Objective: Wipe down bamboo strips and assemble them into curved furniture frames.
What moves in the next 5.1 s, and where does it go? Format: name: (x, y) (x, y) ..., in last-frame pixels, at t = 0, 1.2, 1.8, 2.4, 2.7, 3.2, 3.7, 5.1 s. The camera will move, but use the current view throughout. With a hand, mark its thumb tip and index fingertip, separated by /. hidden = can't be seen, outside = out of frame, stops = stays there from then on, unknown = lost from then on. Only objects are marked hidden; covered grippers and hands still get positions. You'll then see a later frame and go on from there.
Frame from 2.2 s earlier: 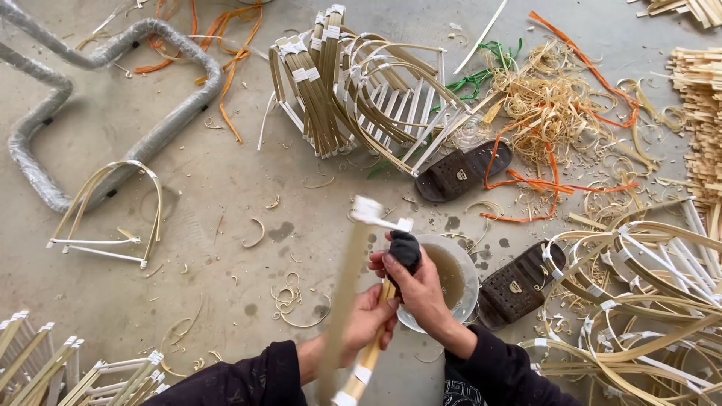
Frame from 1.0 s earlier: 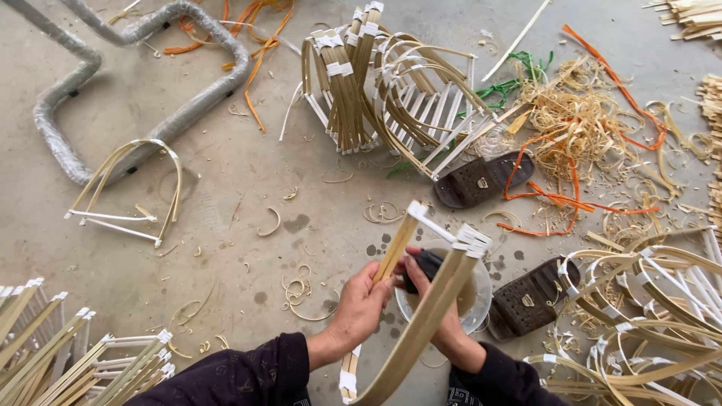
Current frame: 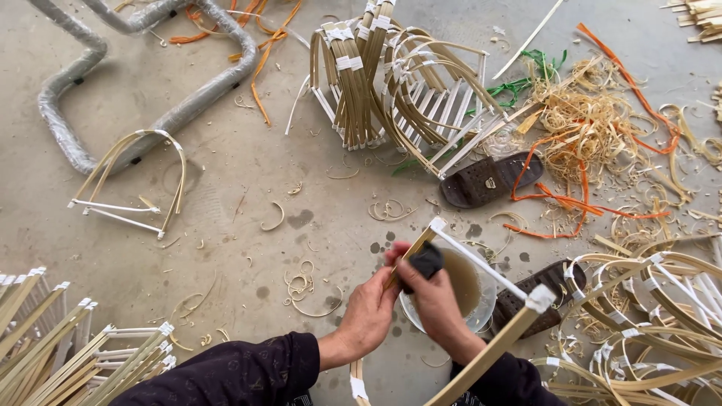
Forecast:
dark wiping cloth: (421, 266) (421, 241) (420, 250) (429, 246) (404, 268) (380, 322) (401, 289) (411, 278)
arched bamboo frame with white crossbar: (440, 321) (452, 310) (442, 311) (440, 299) (445, 310) (460, 307) (434, 202) (490, 339)
left hand: (396, 283)/(400, 278) (392, 287)/(393, 254) (383, 290)/(386, 261) (366, 247)/(392, 262) (373, 244)/(405, 249) (399, 243)/(413, 242) (366, 234)/(381, 260) (395, 292)/(404, 281)
right hand: (400, 266)/(392, 251) (408, 246)/(421, 225) (407, 254)/(416, 231) (427, 247)/(426, 231) (397, 269)/(397, 256) (373, 315)/(370, 311) (403, 274)/(389, 260) (400, 268)/(406, 246)

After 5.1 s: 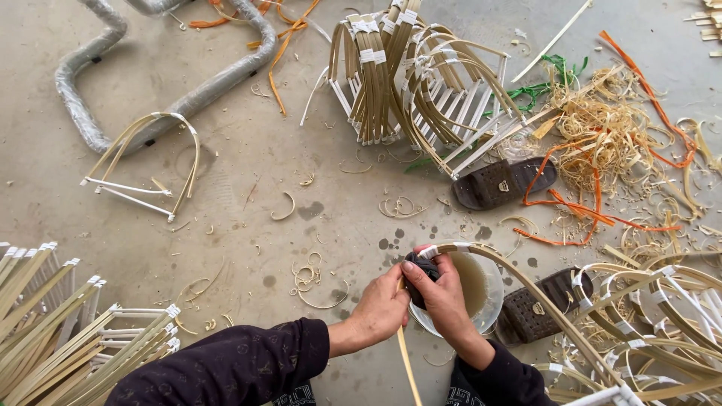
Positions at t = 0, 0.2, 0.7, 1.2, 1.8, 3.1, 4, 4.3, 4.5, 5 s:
dark wiping cloth: (420, 277) (424, 276) (416, 284) (420, 281) (441, 277) (414, 286) (427, 312) (427, 291) (436, 293) (422, 289)
arched bamboo frame with white crossbar: (496, 344) (459, 339) (459, 342) (475, 339) (457, 302) (459, 270) (417, 286) (416, 297) (432, 308) (486, 342)
left hand: (403, 291)/(412, 280) (399, 293)/(408, 279) (393, 291)/(403, 276) (395, 291)/(405, 275) (396, 304)/(404, 293) (391, 295)/(404, 283) (376, 287)/(389, 270) (380, 294)/(396, 275) (382, 294)/(399, 277) (385, 302)/(403, 284)
right hand: (409, 267)/(416, 246) (413, 271)/(414, 258) (403, 277)/(402, 272) (408, 272)/(408, 273) (433, 262)/(440, 244) (404, 275)/(409, 260) (409, 297)/(404, 282) (420, 292)/(414, 281) (422, 290)/(417, 279) (409, 290)/(413, 285)

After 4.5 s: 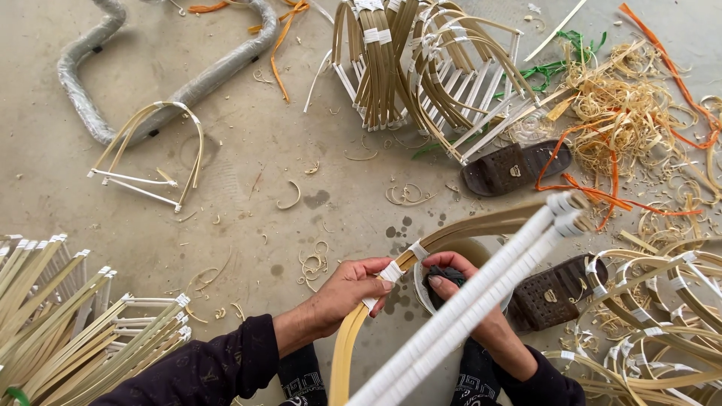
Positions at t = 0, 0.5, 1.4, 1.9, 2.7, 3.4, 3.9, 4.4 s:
dark wiping cloth: (444, 284) (430, 279) (433, 271) (414, 274) (464, 239) (461, 219) (425, 261) (430, 257)
arched bamboo frame with white crossbar: (440, 299) (495, 333) (494, 305) (450, 257) (438, 252) (448, 253) (444, 231) (471, 259)
left hand: (390, 285)/(407, 268) (393, 293)/(411, 275) (397, 292)/(412, 282) (396, 291)/(402, 280) (382, 310)/(402, 301) (384, 311)/(404, 303) (399, 287)/(412, 281) (391, 294)/(409, 276)
right hand: (430, 281)/(425, 270) (417, 281)/(421, 276) (421, 266)/(430, 255) (411, 272)/(410, 270) (451, 223)/(452, 219) (458, 216)/(462, 215) (408, 262)/(419, 248) (415, 260)/(420, 254)

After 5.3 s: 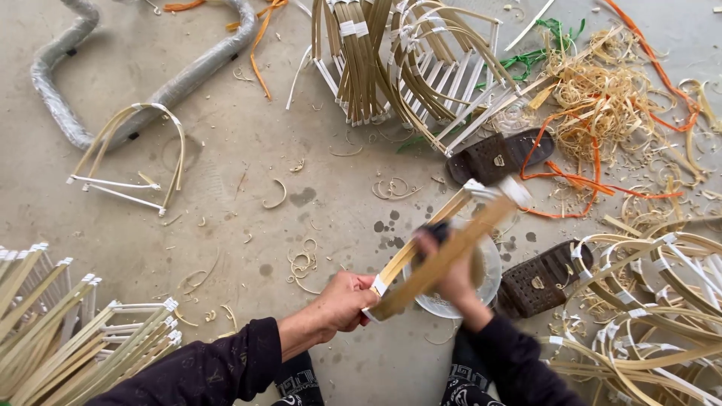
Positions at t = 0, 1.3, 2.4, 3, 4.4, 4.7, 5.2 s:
dark wiping cloth: (432, 240) (450, 231) (422, 268) (457, 239) (409, 304) (454, 257) (458, 264)
arched bamboo frame with white crossbar: (446, 248) (436, 270) (463, 296) (417, 266) (401, 357) (396, 259) (437, 228)
left hand: (375, 300)/(393, 296) (390, 292)/(406, 292) (394, 296)/(403, 300) (397, 305)/(406, 310) (371, 291)/(364, 299) (348, 253)/(357, 263) (369, 243)/(384, 237)
right hand: (419, 238)/(420, 238) (448, 218)/(439, 218) (427, 250)/(417, 247) (456, 225)/(439, 216) (399, 311)/(391, 310) (446, 261)/(449, 230) (444, 260)/(446, 253)

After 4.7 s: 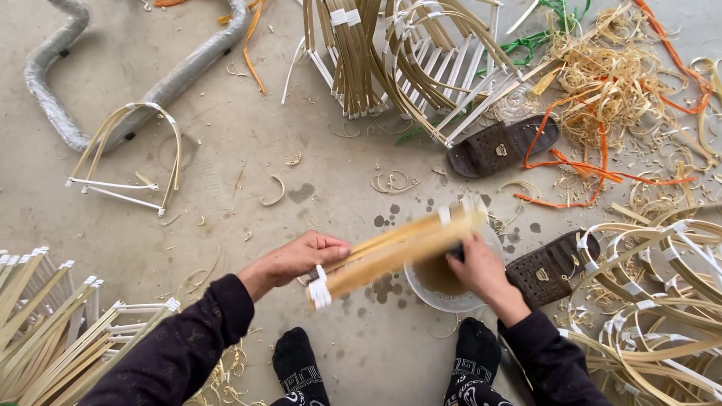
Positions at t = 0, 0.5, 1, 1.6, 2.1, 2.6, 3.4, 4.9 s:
dark wiping cloth: (457, 250) (461, 257) (464, 271) (451, 243) (479, 222) (413, 271) (461, 236) (443, 282)
arched bamboo frame with white crossbar: (397, 254) (438, 222) (465, 227) (518, 277) (513, 276) (495, 277) (489, 287) hidden
arched bamboo frame with white crossbar: (453, 83) (453, 83) (453, 83) (453, 83) (453, 83) (453, 83) (453, 83) (443, 69)
left hand: (348, 249)/(358, 259) (368, 238)/(384, 232) (388, 232)/(405, 236) (405, 238)/(419, 253) (399, 236)/(413, 251) (390, 239)/(404, 252) (395, 259)/(396, 272) (437, 133)/(442, 129)
right hand: (449, 254)/(451, 223) (447, 254)/(449, 247) (464, 251)/(459, 256) (442, 237)/(451, 225) (460, 221)/(470, 204) (408, 266)/(411, 249) (448, 228)/(458, 224) (437, 272)/(438, 262)

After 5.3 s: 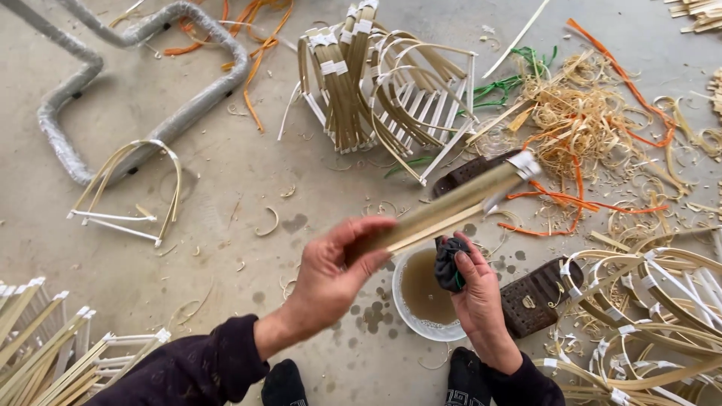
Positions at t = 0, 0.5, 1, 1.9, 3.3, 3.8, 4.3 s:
dark wiping cloth: (450, 264) (419, 270) (409, 277) (404, 272) (386, 295) (393, 303) (386, 301)
arched bamboo frame with white crossbar: (442, 212) (473, 262) (484, 296) (444, 248) (455, 263) (435, 243) (460, 266)
left hand: (386, 257)/(392, 224) (372, 270)/(385, 244) (382, 300)/(403, 284) (391, 299)/(406, 293) (372, 266)/(388, 274) stops
right hand: (463, 255)/(457, 235) (412, 262)/(410, 244) (389, 287)/(400, 251) (397, 278)/(410, 252) (384, 302)/(384, 278) (387, 303)/(386, 281) (383, 306)/(381, 287)

